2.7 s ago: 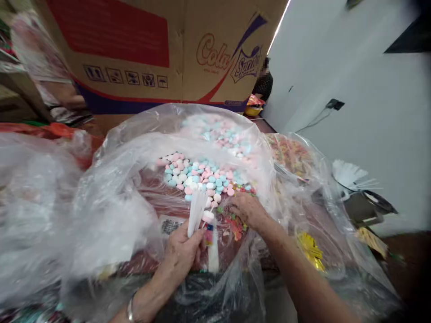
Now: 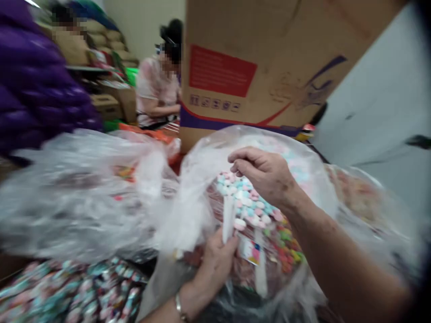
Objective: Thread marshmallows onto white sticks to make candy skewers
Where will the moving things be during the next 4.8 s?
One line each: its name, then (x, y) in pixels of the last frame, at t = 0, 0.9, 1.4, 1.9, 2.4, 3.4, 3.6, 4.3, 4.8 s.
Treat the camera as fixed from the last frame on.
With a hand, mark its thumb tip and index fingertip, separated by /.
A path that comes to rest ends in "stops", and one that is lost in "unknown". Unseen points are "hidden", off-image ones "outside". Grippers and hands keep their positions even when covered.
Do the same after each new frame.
bunch of white sticks: hidden (231, 224) (232, 224) (232, 224) (232, 224) (234, 224) (233, 224) (246, 233) (248, 233)
white stick with pink-white marshmallow: hidden (247, 231) (248, 232) (248, 232) (247, 233) (250, 233) (248, 233) (260, 243) (257, 243)
right hand: (238, 166)/(229, 167) (284, 231)/(279, 234) (278, 234)/(271, 235) (280, 234)/(275, 235) (280, 232)/(277, 235) (282, 232)/(273, 234) (274, 232)/(270, 236) (275, 234)/(269, 230) (273, 231)/(270, 224)

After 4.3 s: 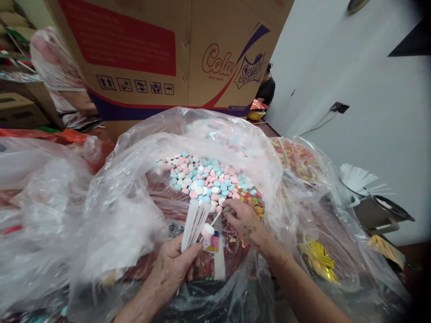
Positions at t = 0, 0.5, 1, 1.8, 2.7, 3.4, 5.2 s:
green gummy candy: (227, 209) (223, 209) (222, 210) (208, 219) (213, 220) (214, 220) hidden
left hand: (205, 243)/(198, 259) (202, 241)/(203, 250) (203, 243)/(201, 255) (202, 237)/(195, 256) (203, 240)/(197, 256) (202, 241)/(200, 253) unknown
right hand: (228, 215)/(222, 213) (221, 214)/(220, 208) (222, 213)/(222, 210) (226, 201)/(217, 201) (224, 205)/(218, 208) (224, 205)/(226, 201) (243, 203)/(235, 200)

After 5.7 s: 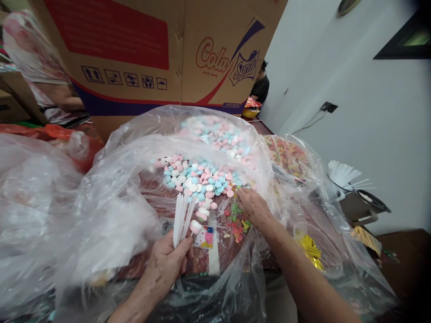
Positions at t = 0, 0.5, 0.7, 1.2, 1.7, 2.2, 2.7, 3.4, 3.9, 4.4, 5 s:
bunch of white sticks: (182, 219) (183, 219) (183, 220) (190, 221) (191, 221) (191, 220) (184, 221) stops
green gummy candy: hidden hidden hidden (223, 201) (217, 205) (212, 212) (205, 214) (206, 211) stops
right hand: (240, 200)/(237, 200) (235, 199)/(235, 203) (234, 198)/(231, 201) (223, 202)/(222, 202) (215, 208)/(218, 203) (215, 213)/(210, 210) (213, 215)/(204, 211) (236, 194)/(236, 197) (234, 200)/(229, 199) (235, 200)/(231, 201) (232, 204)/(227, 205)

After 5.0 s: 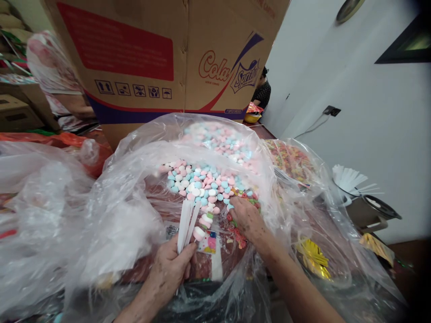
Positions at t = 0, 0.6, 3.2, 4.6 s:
bunch of white sticks: (187, 225) (191, 227) hidden (177, 220)
white stick with pink-white marshmallow: (199, 233) (202, 237) (340, 215) (328, 225)
pink-white marshmallow: (206, 221) (210, 225) hidden (321, 216)
pastel marshmallow: hidden (221, 211) (335, 207) (315, 209)
right hand: (235, 209)/(229, 210) (224, 208)/(226, 205) (339, 216)/(333, 204) (218, 209)/(215, 213)

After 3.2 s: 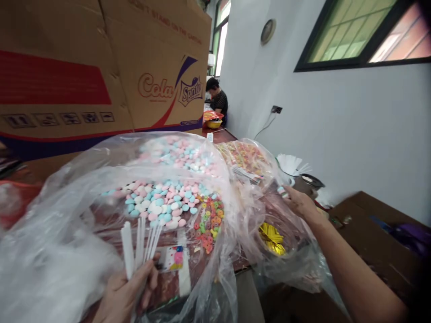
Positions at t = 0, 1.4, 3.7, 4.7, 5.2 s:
bunch of white sticks: hidden (130, 249) (145, 250) stops
white stick with pink-white marshmallow: (286, 196) (267, 209) stops
pastel marshmallow: (281, 190) (258, 198) stops
single white stick: hidden (154, 241) (162, 246) stops
blue-pink marshmallow: hidden hidden (176, 223) (162, 249) (161, 249)
right hand: (284, 196)/(279, 188) (176, 223)/(173, 228) (177, 224)/(172, 217) (206, 215)/(204, 220) (212, 210)/(209, 213)

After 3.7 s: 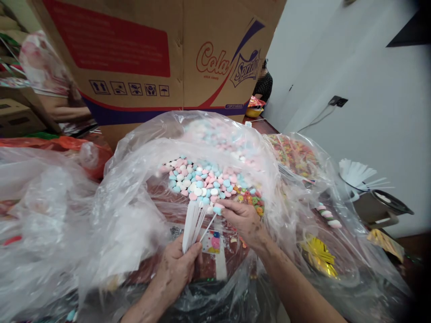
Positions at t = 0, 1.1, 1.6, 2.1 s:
blue-pink marshmallow: (219, 209) (206, 230) stops
right hand: (221, 210)/(215, 202) (244, 208)/(241, 212) (252, 204)/(247, 206) (247, 208)/(242, 207)

